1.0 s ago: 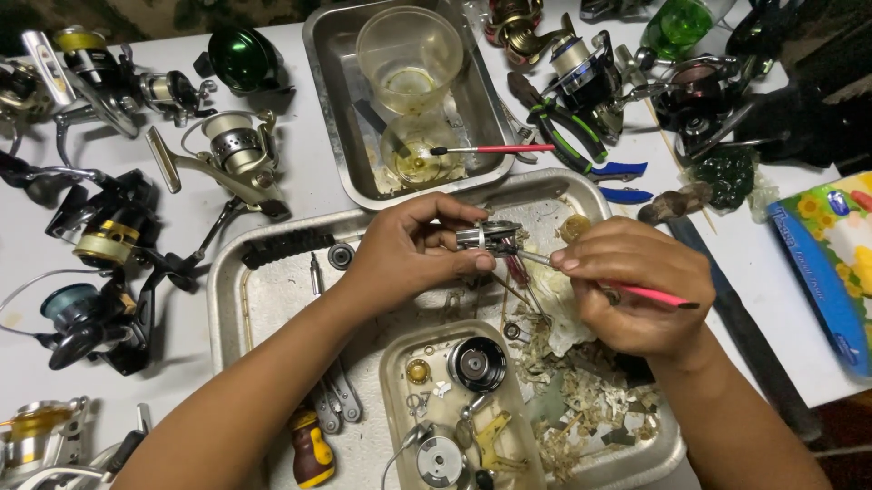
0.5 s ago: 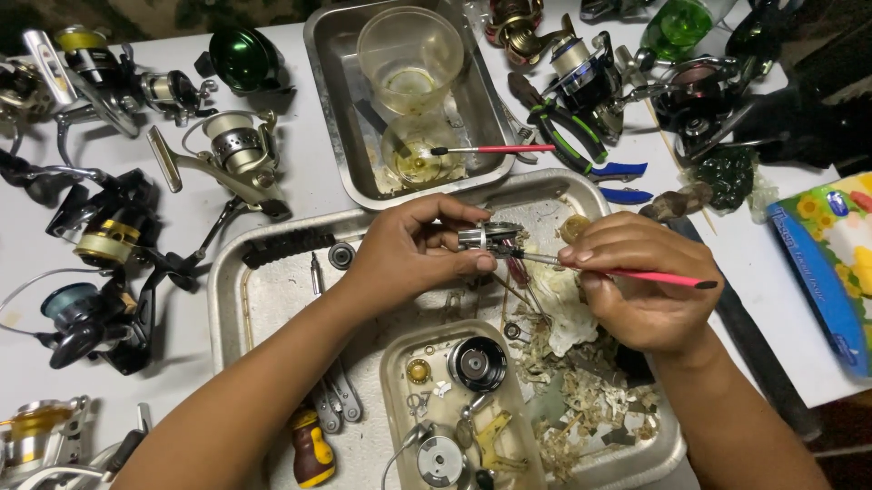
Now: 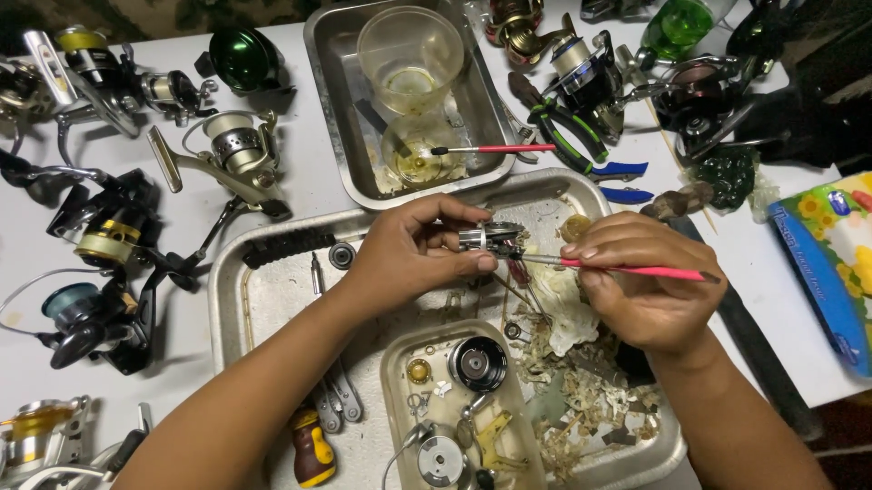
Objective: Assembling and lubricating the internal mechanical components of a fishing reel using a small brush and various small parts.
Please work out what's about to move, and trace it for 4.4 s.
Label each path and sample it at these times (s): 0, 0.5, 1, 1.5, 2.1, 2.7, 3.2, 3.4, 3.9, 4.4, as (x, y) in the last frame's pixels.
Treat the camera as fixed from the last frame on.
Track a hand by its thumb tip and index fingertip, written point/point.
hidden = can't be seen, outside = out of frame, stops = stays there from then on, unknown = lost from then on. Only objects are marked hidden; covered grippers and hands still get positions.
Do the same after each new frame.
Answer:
small pink-handled brush: (613, 267) (599, 278) (598, 281) (594, 279) (651, 241) (703, 235) (648, 271) (647, 271) (625, 273) (618, 294)
left hand: (490, 266)/(486, 226) (490, 264)/(483, 226) (490, 264)/(483, 225) (490, 267)/(485, 227) (490, 266)/(485, 224) (481, 262)/(475, 217) (477, 260)/(469, 214) (477, 261)/(470, 213) (468, 262)/(463, 208) (471, 267)/(465, 211)
right hand: (578, 268)/(582, 256) (570, 270)/(577, 268) (566, 271)/(571, 271) (558, 276)/(562, 270) (616, 241)/(625, 231) (653, 244)/(656, 229) (619, 291)/(609, 277) (618, 290)/(608, 275) (616, 290)/(595, 280) (611, 278)/(599, 266)

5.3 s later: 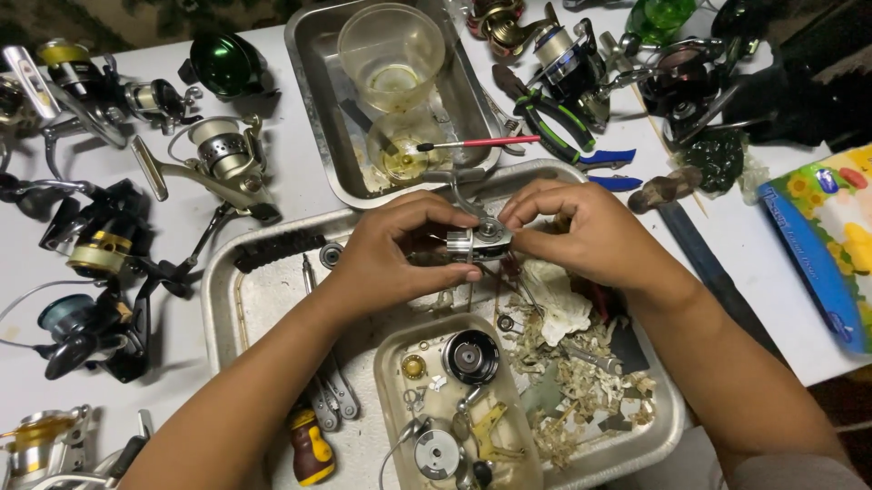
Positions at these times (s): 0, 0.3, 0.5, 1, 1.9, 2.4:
silver fishing reel body: (481, 241) (482, 246) (480, 244) (478, 241) (469, 227) (472, 230)
left hand: (479, 274)/(474, 217) (483, 279)/(478, 230) (480, 275)/(477, 228) (479, 272)/(474, 222) (468, 257)/(460, 207) (474, 259)/(465, 215)

